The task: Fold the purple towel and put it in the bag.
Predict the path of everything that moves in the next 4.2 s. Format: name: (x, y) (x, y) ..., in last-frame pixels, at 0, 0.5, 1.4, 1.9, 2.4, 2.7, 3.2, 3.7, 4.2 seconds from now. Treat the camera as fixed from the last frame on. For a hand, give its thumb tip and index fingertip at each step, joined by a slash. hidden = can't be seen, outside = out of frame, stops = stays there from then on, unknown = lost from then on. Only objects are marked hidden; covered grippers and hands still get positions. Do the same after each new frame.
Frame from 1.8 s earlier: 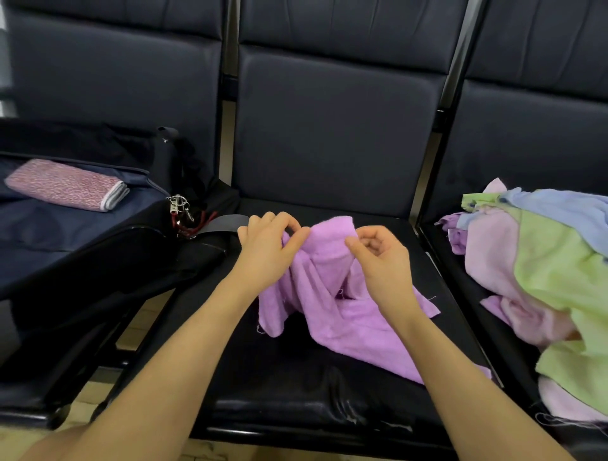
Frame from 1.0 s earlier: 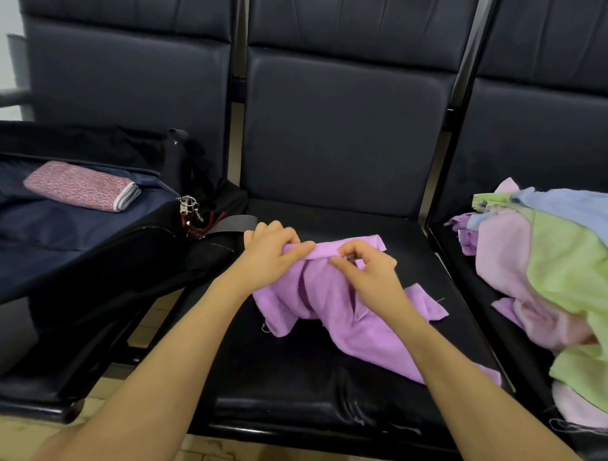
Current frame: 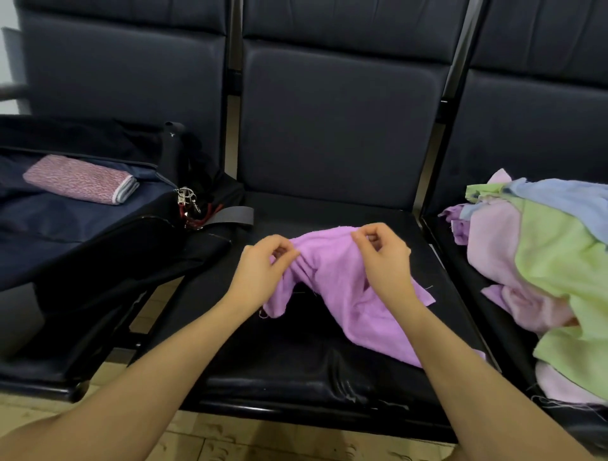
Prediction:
purple towel: (344, 285) (328, 233) (335, 254) (327, 267) (313, 276) (325, 281) (330, 271) (345, 174) (350, 201)
left hand: (294, 252)/(294, 255) (288, 110)/(296, 120) (316, 195)/(303, 187) (279, 177)/(293, 186) (309, 173)/(310, 191) (318, 207)/(316, 213) (292, 158)/(291, 163) (232, 19)/outside (223, 49)/(221, 32)
right hand: (357, 234)/(354, 239) (401, 138)/(400, 139) (384, 167)/(380, 170) (376, 209)/(375, 205) (318, 207)/(315, 205) (341, 202)/(336, 202) (386, 176)/(389, 166) (523, 11)/outside (544, 42)/(526, 35)

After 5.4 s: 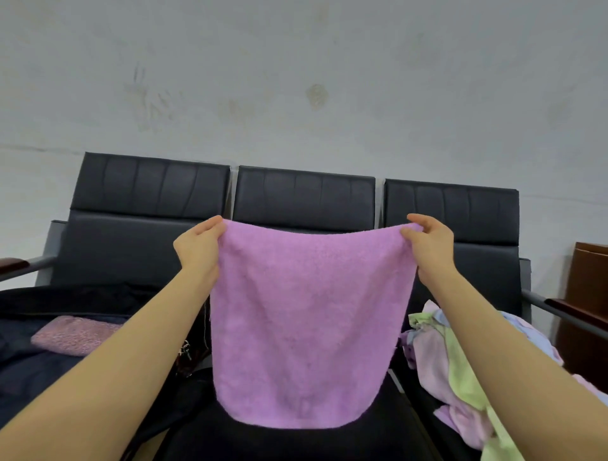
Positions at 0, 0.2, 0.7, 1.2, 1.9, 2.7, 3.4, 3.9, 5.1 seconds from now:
purple towel: (309, 323) (316, 339) (323, 328) (316, 327) (326, 333) (323, 364) (317, 349) (316, 303) (310, 399)
left hand: (224, 229)/(220, 218) (226, 230)/(218, 221) (228, 233)/(224, 240) (226, 222)/(226, 218) (226, 230)/(223, 240) (228, 264)/(229, 267) (241, 263)/(242, 265) (235, 273)/(235, 274) (245, 361)/(245, 342)
right hand: (407, 230)/(408, 214) (409, 236)/(408, 216) (419, 239)/(416, 240) (432, 232)/(432, 227) (440, 236)/(436, 243) (430, 279)/(420, 276) (395, 263)/(391, 263) (402, 273)/(400, 272) (366, 346)/(369, 342)

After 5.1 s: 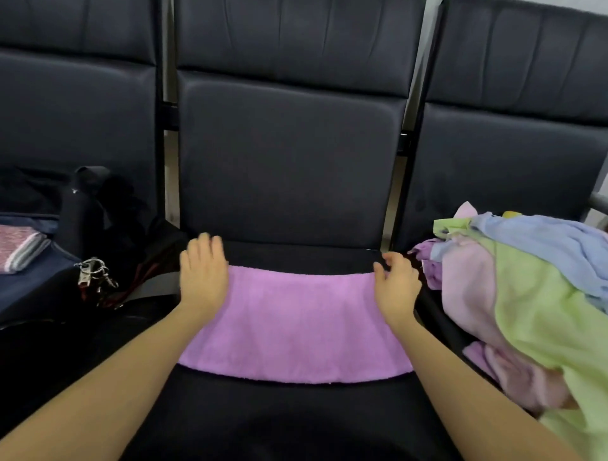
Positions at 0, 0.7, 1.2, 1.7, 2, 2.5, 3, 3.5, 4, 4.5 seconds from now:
purple towel: (299, 328) (315, 382) (300, 381) (237, 383) (268, 381) (316, 392) (287, 372) (287, 372) (294, 383) (294, 378)
left hand: (212, 278)/(210, 255) (272, 363)/(268, 329) (224, 355)/(221, 326) (212, 329)/(212, 308) (261, 335)/(265, 314) (331, 332)/(329, 324) (257, 352)/(253, 321) (274, 372)/(265, 338) (274, 444)/(279, 407) (282, 437)/(270, 423)
right hand: (380, 264)/(383, 259) (363, 360)/(364, 326) (330, 380)/(325, 346) (251, 378)/(255, 341) (310, 390)/(307, 346) (366, 339)/(359, 327) (305, 357)/(308, 328) (295, 351)/(287, 339) (321, 390)/(337, 400) (319, 417)/(323, 409)

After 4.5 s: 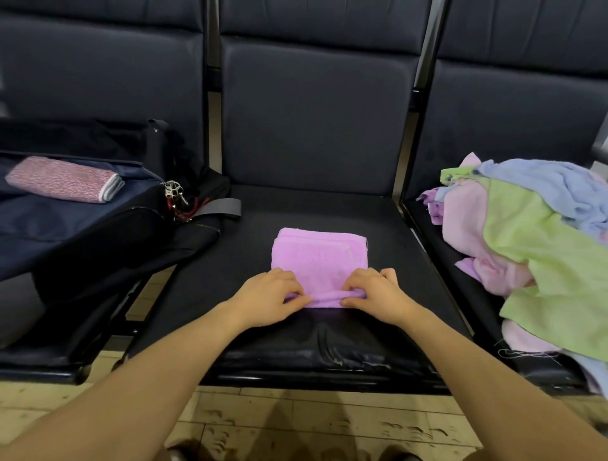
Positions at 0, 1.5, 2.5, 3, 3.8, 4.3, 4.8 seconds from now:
purple towel: (320, 269) (327, 270) (251, 213) (118, 160) (156, 177) (159, 191) (157, 193)
left hand: (313, 298)/(303, 300) (299, 240)/(288, 230) (204, 181)/(193, 179) (50, 127)/(45, 129) (122, 155)/(121, 159) (131, 173)/(142, 173) (128, 176)/(125, 164)
right hand: (339, 296)/(341, 294) (355, 258)/(377, 254) (280, 190)/(294, 192) (120, 119)/(136, 121) (155, 142)/(167, 140) (144, 164)/(156, 161) (153, 171)/(159, 160)

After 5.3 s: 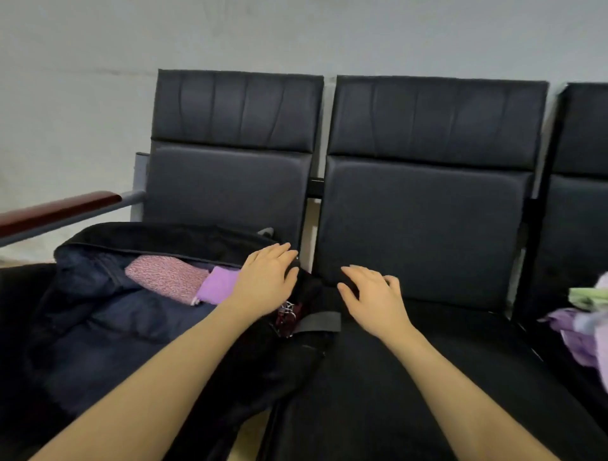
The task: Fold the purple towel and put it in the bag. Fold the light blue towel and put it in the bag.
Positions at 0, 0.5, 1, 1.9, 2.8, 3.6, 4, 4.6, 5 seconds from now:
left hand: (297, 266)/(295, 249) (571, 354)/(562, 327) outside outside outside (596, 342)/(583, 347) (415, 378)/(398, 383) (398, 399)/(389, 368) (412, 384)/(400, 370)
right hand: (340, 279)/(340, 260) outside outside outside outside outside (472, 411)/(472, 426) (476, 414)/(458, 384) (455, 397)/(443, 383)

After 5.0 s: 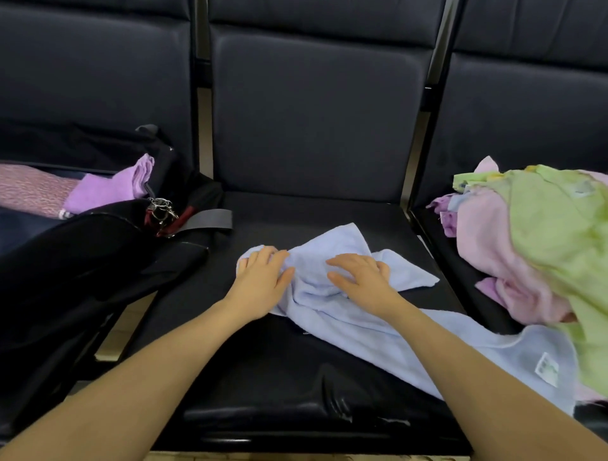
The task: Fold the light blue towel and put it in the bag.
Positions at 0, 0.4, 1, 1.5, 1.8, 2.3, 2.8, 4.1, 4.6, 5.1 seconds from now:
light blue towel: (361, 318) (359, 324) (371, 318) (361, 323) (359, 324) (366, 327) (361, 321) (364, 311) (351, 327) (355, 340)
left hand: (291, 264)/(289, 256) (304, 289)/(299, 276) (317, 240)/(318, 253) (304, 225)/(308, 229) (296, 226)/(301, 232) (324, 218)/(330, 225) (295, 200)/(298, 208) (253, 272)/(248, 290) (284, 253)/(270, 241) (297, 352)/(285, 334)
right hand: (330, 271)/(325, 262) (319, 275)/(319, 282) (335, 240)/(330, 241) (319, 242)/(313, 237) (326, 231)/(323, 233) (346, 221)/(334, 217) (331, 238)/(332, 233) (268, 327)/(286, 309) (314, 260)/(315, 266) (319, 267)/(322, 274)

